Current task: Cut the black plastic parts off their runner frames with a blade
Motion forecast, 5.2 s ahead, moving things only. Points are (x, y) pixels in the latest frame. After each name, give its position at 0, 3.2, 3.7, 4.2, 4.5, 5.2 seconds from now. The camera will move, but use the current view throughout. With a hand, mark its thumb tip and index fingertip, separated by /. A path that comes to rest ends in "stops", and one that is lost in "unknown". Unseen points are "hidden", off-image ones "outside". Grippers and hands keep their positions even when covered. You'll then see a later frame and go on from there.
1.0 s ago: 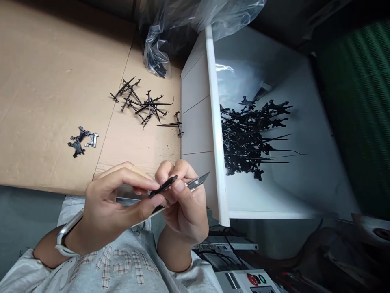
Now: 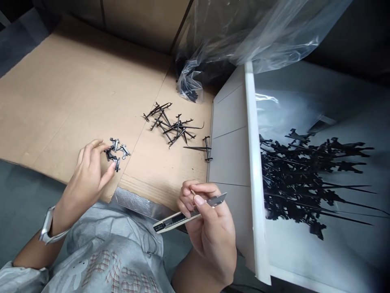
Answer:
utility knife: (190, 214) (216, 279) (213, 284) (206, 273) (201, 237) (212, 217)
black plastic runner frame: hidden hidden hidden hidden (198, 137) (167, 164)
left hand: (117, 162)/(113, 147) (299, 170)/(279, 176) unknown
right hand: (190, 191)/(192, 191) (242, 271)/(174, 236) (235, 277)/(173, 241) (216, 251)/(177, 224) (218, 222)/(206, 215) (216, 214)/(197, 195)

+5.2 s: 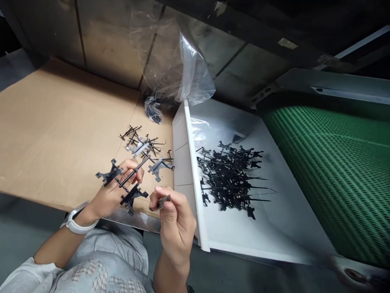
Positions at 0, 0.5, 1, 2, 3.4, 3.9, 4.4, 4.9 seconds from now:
utility knife: (163, 203) (167, 191) (169, 186) (182, 193) (180, 192) (177, 193) (177, 195) (177, 197)
black plastic runner frame: (135, 171) (123, 182) (120, 192) (121, 199) (121, 195) stops
left hand: (135, 171)/(139, 180) (125, 178)/(130, 186) (124, 189)/(129, 197) (134, 198)/(131, 210) (140, 195)/(124, 206) (139, 195)/(130, 208) (140, 197)/(137, 214) (138, 197)/(135, 212)
right hand: (165, 201)/(153, 189) (174, 194)/(175, 187) (163, 192)/(176, 175) (174, 197)/(191, 177) (175, 197)/(176, 181) (168, 200)/(179, 180) (173, 199)/(175, 182) (169, 202)/(177, 184)

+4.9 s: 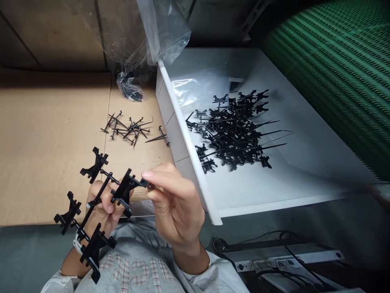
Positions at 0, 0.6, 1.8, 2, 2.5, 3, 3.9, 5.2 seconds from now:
utility knife: (150, 187) (151, 192) (134, 181) (137, 181) (141, 181) (142, 180) (137, 195) (159, 163)
black plastic runner frame: (95, 203) (94, 192) (100, 185) (103, 186) (108, 195) (109, 196) hidden (121, 178)
left hand: (112, 199)/(115, 217) (104, 186)/(109, 202) (109, 178)/(112, 193) (111, 179)/(118, 196) (120, 186)/(122, 205) (120, 188)/(123, 207) unknown
right hand: (148, 194)/(141, 173) (149, 201)/(152, 182) (122, 197)/(133, 170) (127, 189)/(133, 171) (131, 191)/(139, 172) (128, 189)/(141, 172) (121, 209)/(132, 186) (152, 165)/(157, 164)

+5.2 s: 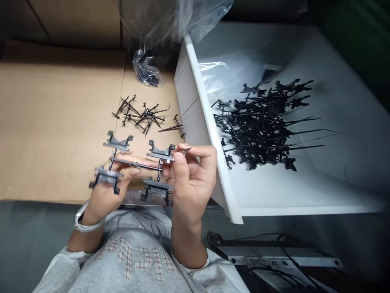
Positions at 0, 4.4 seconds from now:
utility knife: (183, 152) (191, 164)
right hand: (174, 154)/(180, 152) (175, 174)/(195, 153)

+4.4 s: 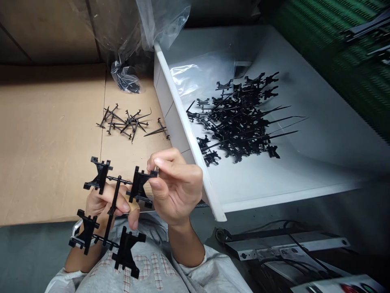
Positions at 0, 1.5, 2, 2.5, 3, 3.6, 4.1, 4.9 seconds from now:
utility knife: (157, 169) (131, 203) (126, 208) (146, 189) (137, 188) (145, 186) (140, 195) (135, 200)
black plastic runner frame: hidden (98, 174) (107, 176) (94, 170) (121, 190) (104, 183) (110, 185) (116, 176)
bunch of black plastic parts: hidden hidden (126, 188) (152, 162) (135, 166) (141, 167) (129, 180) (142, 179)
right hand: (147, 180)/(155, 160) (120, 221)/(123, 196) (120, 184)/(127, 187) (146, 159)/(149, 164) (130, 155)/(134, 161) (132, 160)/(141, 164) (121, 174)/(132, 177) (132, 170)/(150, 176)

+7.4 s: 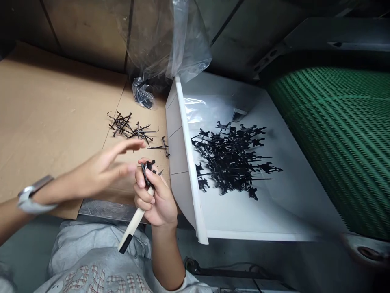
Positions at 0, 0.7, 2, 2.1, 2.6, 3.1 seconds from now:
utility knife: (140, 213) (143, 203) (137, 195) (136, 194) (142, 203) (141, 223)
bunch of black plastic parts: (149, 174) (139, 172) (128, 168) stops
black plastic part: hidden (115, 167) (109, 188) (108, 194) (109, 195) (109, 190)
left hand: (139, 166)/(146, 142) (126, 175)/(122, 156) (108, 178)/(122, 177) (107, 179)/(122, 182) (107, 180)/(121, 186) (104, 181)/(114, 179)
right hand: (145, 169)/(139, 163) (133, 168)/(132, 164) unknown

